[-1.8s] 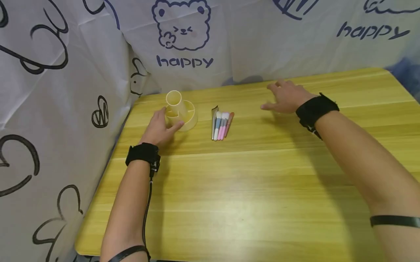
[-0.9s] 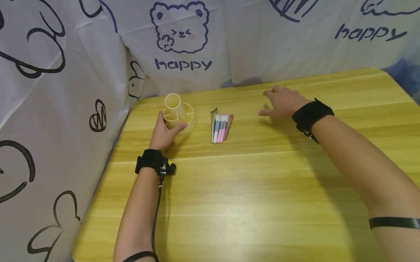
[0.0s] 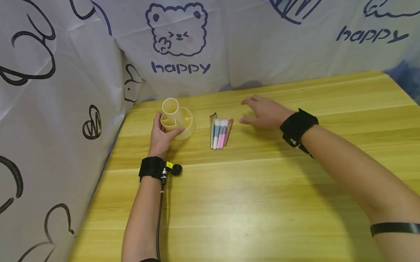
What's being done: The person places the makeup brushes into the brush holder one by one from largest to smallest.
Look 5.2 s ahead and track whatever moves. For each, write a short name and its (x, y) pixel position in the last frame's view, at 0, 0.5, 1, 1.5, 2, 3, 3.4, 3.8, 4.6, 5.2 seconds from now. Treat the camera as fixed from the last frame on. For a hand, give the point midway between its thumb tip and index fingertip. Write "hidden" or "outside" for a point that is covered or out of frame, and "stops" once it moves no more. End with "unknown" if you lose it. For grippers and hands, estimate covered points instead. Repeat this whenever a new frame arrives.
right hand: (238, 113) (228, 118) (219, 124) (213, 126) (211, 124) (207, 121) (207, 120) (206, 120) (209, 119) (205, 118)

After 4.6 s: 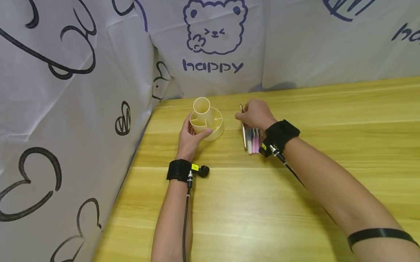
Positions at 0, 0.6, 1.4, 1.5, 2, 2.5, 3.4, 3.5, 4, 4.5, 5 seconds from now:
wide flat gold makeup brush: (243, 127) (239, 125) (237, 121) (237, 120) (240, 115) (230, 107) (233, 110) stops
right hand: (240, 120) (235, 120) (235, 116) (236, 116) (238, 113) (228, 104) (229, 107) (230, 107) stops

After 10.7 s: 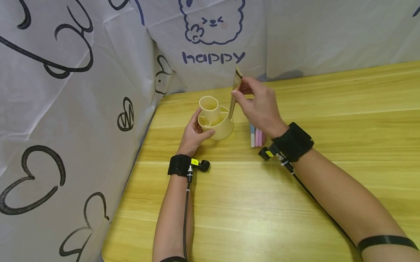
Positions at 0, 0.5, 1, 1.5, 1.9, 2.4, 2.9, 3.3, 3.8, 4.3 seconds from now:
wide flat gold makeup brush: (234, 93) (235, 91) (233, 91) (234, 92) (233, 96) (232, 99) (231, 101) (230, 103) (230, 105) (229, 110)
right hand: (231, 91) (232, 91) (232, 91) (232, 90) (230, 94) (228, 98) (228, 100) (228, 102) (227, 104) (231, 95)

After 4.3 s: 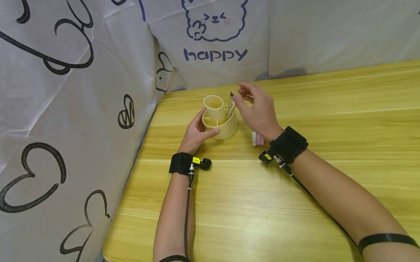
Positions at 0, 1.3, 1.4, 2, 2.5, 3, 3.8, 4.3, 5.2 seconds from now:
right hand: (233, 93) (240, 98) (240, 100) (239, 110) (241, 118) (246, 123) (249, 127) stops

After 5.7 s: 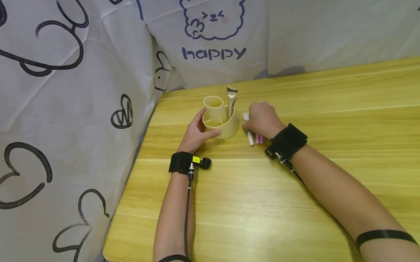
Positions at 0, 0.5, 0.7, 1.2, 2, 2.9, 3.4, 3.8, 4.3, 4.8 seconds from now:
white and blue makeup brush: (249, 130) (248, 130) (249, 130) (249, 128) (250, 123) (250, 115) (248, 111) (247, 107) (247, 106) hidden
right hand: (245, 127) (245, 129) (245, 129) (244, 129) (241, 120) (241, 112) (241, 108) (241, 106) (241, 104) unknown

